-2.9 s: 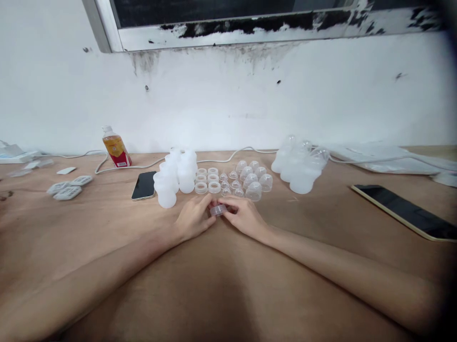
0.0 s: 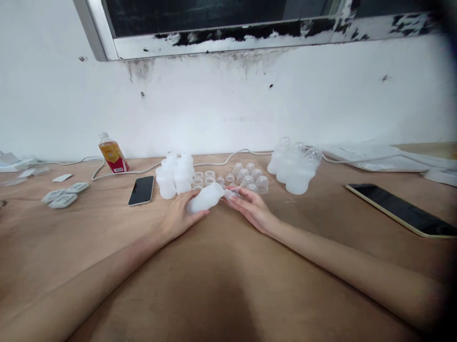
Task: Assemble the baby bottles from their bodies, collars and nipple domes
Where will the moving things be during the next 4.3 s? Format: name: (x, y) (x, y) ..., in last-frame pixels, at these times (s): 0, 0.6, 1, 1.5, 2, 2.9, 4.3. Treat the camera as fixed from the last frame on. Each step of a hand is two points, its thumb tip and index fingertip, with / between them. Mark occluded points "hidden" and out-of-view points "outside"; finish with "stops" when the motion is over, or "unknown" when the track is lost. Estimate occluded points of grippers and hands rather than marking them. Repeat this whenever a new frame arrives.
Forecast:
translucent white bottle body: (206, 199) (208, 202) (204, 208) (206, 205) (207, 209) (202, 213) (213, 209)
clear collar with nipple: (230, 194) (235, 196) (230, 205) (230, 203) (231, 208) (228, 214) (231, 209)
left hand: (207, 211)/(201, 196) (207, 212)/(201, 191) (204, 205)/(202, 205) (207, 212)/(204, 199) (209, 219)/(208, 201) (202, 196)/(207, 210) (203, 220)/(212, 201)
right hand: (232, 198)/(228, 188) (229, 205)/(233, 193) (229, 216)/(222, 200) (228, 213)/(224, 196) (228, 202)/(224, 207) (231, 223)/(219, 216) (225, 200)/(226, 216)

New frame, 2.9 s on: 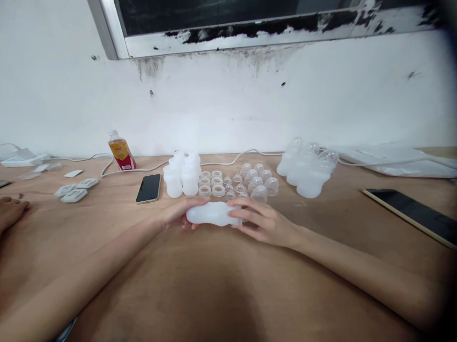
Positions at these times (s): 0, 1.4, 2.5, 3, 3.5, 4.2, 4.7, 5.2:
translucent white bottle body: (210, 214) (221, 209) (209, 201) (211, 205) (211, 205) (212, 207) (213, 209) (338, 207)
clear collar with nipple: (236, 216) (241, 211) (227, 194) (230, 199) (231, 198) (231, 201) (232, 203) (347, 185)
clear dome cap: (260, 194) (260, 194) (248, 193) (244, 196) (240, 196) (240, 199) (242, 201) (351, 171)
left hand: (210, 196)/(214, 210) (211, 220)/(220, 202) (209, 208)/(207, 196) (211, 214)/(210, 198) (210, 213)/(210, 197) (212, 216)/(211, 198) (214, 219)/(215, 200) (218, 222)/(221, 198)
right hand: (240, 225)/(227, 217) (234, 201)/(234, 217) (253, 188)/(250, 188) (246, 197)/(243, 189) (243, 201)/(237, 189) (241, 205)/(233, 190) (239, 211)/(233, 194) (334, 183)/(347, 179)

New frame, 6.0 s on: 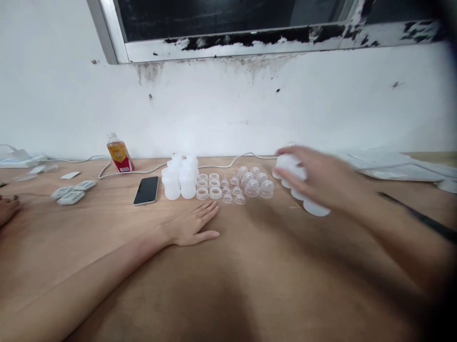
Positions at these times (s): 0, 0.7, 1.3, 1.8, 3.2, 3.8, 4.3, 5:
translucent screw collar: (215, 193) (215, 193) (215, 193) (214, 202) (215, 201) (216, 202) (217, 203) (221, 204)
clear silicone nipple: (239, 199) (239, 199) (239, 199) (239, 199) (236, 203) (224, 200) (221, 199) (222, 204)
left hand: (217, 236)/(220, 208) (216, 241)/(220, 210) (215, 239)/(220, 211) (217, 211)/(219, 204) (216, 208)/(212, 199) (219, 211)/(214, 200) (221, 212)/(215, 201) (222, 214)/(219, 200)

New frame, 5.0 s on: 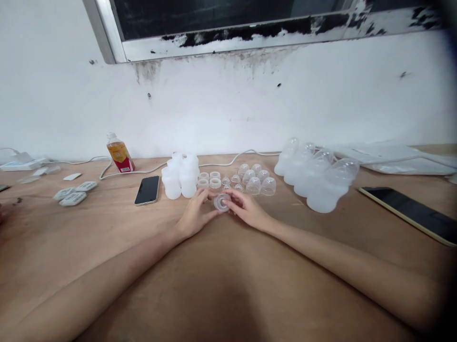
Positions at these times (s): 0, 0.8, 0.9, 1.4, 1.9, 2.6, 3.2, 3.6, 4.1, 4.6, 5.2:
left hand: (223, 212)/(220, 198) (218, 209)/(217, 205) (218, 208)/(217, 204) (218, 206)/(219, 205) (221, 206)/(221, 201) (222, 210)/(219, 205) (221, 210)/(219, 206) (221, 210)/(218, 206) (220, 209)/(220, 206) (218, 206)/(218, 201) (219, 202)/(219, 200)
right hand: (225, 200)/(220, 195) (222, 206)/(217, 200) (223, 204)/(217, 200) (225, 204)/(218, 201) (226, 204)/(221, 202) (225, 210)/(219, 204) (226, 207)/(217, 200) (225, 207)/(216, 200) (227, 206)/(217, 198) (227, 203)/(222, 198) (225, 201)/(222, 197)

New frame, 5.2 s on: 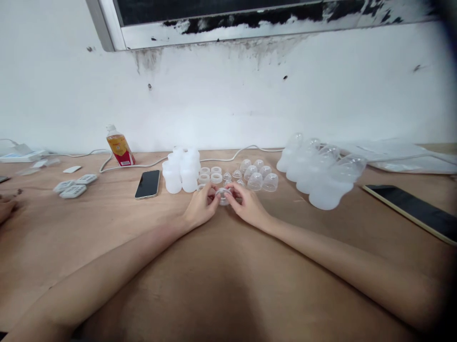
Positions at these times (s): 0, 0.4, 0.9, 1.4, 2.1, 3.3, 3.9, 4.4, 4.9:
translucent screw collar: (223, 195) (223, 199) (225, 196) (227, 192) (232, 182) (232, 194) (230, 193) (237, 195) (235, 195)
clear silicone nipple: (224, 200) (224, 204) (226, 199) (228, 194) (235, 185) (240, 193) (240, 193) (243, 193) (245, 194)
translucent white bottle body: (189, 177) (189, 177) (189, 177) (190, 180) (216, 193) (208, 202) (210, 198) (220, 196) (217, 199)
left hand: (221, 196)/(220, 195) (221, 198)/(222, 197) (218, 184)/(212, 174) (192, 180)/(195, 159) (225, 206)/(221, 190) (211, 191)/(220, 206) (216, 202)/(218, 194) (215, 203)/(221, 187) (218, 207)/(218, 187)
right hand: (227, 195)/(224, 192) (226, 197)/(227, 200) (226, 195)/(219, 189) (226, 194)/(222, 185) (238, 181)/(236, 174) (237, 200)/(226, 189) (236, 197)/(227, 185) (232, 181)/(234, 198) (251, 165)/(253, 178)

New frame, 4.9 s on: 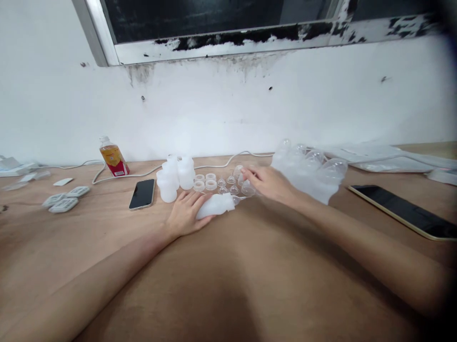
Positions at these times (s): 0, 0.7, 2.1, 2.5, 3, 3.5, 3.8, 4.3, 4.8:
translucent screw collar: (228, 201) (218, 184) (223, 192) (225, 198) (264, 143) (270, 149) (273, 152) (278, 156) (278, 156)
clear silicone nipple: (239, 199) (226, 179) (231, 188) (233, 194) (278, 135) (280, 140) (281, 143) (283, 147) (283, 147)
translucent white bottle body: (211, 206) (202, 194) (207, 201) (203, 211) (239, 157) (273, 163) (272, 170) stops
clear dome cap: (263, 192) (265, 199) (232, 188) (234, 194) (283, 133) (283, 139) (283, 142) (283, 146) (283, 146)
left hand: (213, 214)/(212, 194) (208, 203)/(202, 189) (213, 208)/(210, 200) (208, 201)/(214, 212) (205, 189)/(216, 195) (211, 199)/(214, 200) (213, 200)/(215, 202) (217, 231)/(221, 209) unknown
right hand: (243, 171)/(245, 183) (268, 201)/(262, 195) (235, 194)/(224, 182) (234, 199)/(220, 188) (275, 140)/(267, 126) (271, 142)/(279, 137) (265, 151)/(272, 149) (231, 214)/(221, 191) (226, 230)/(217, 211)

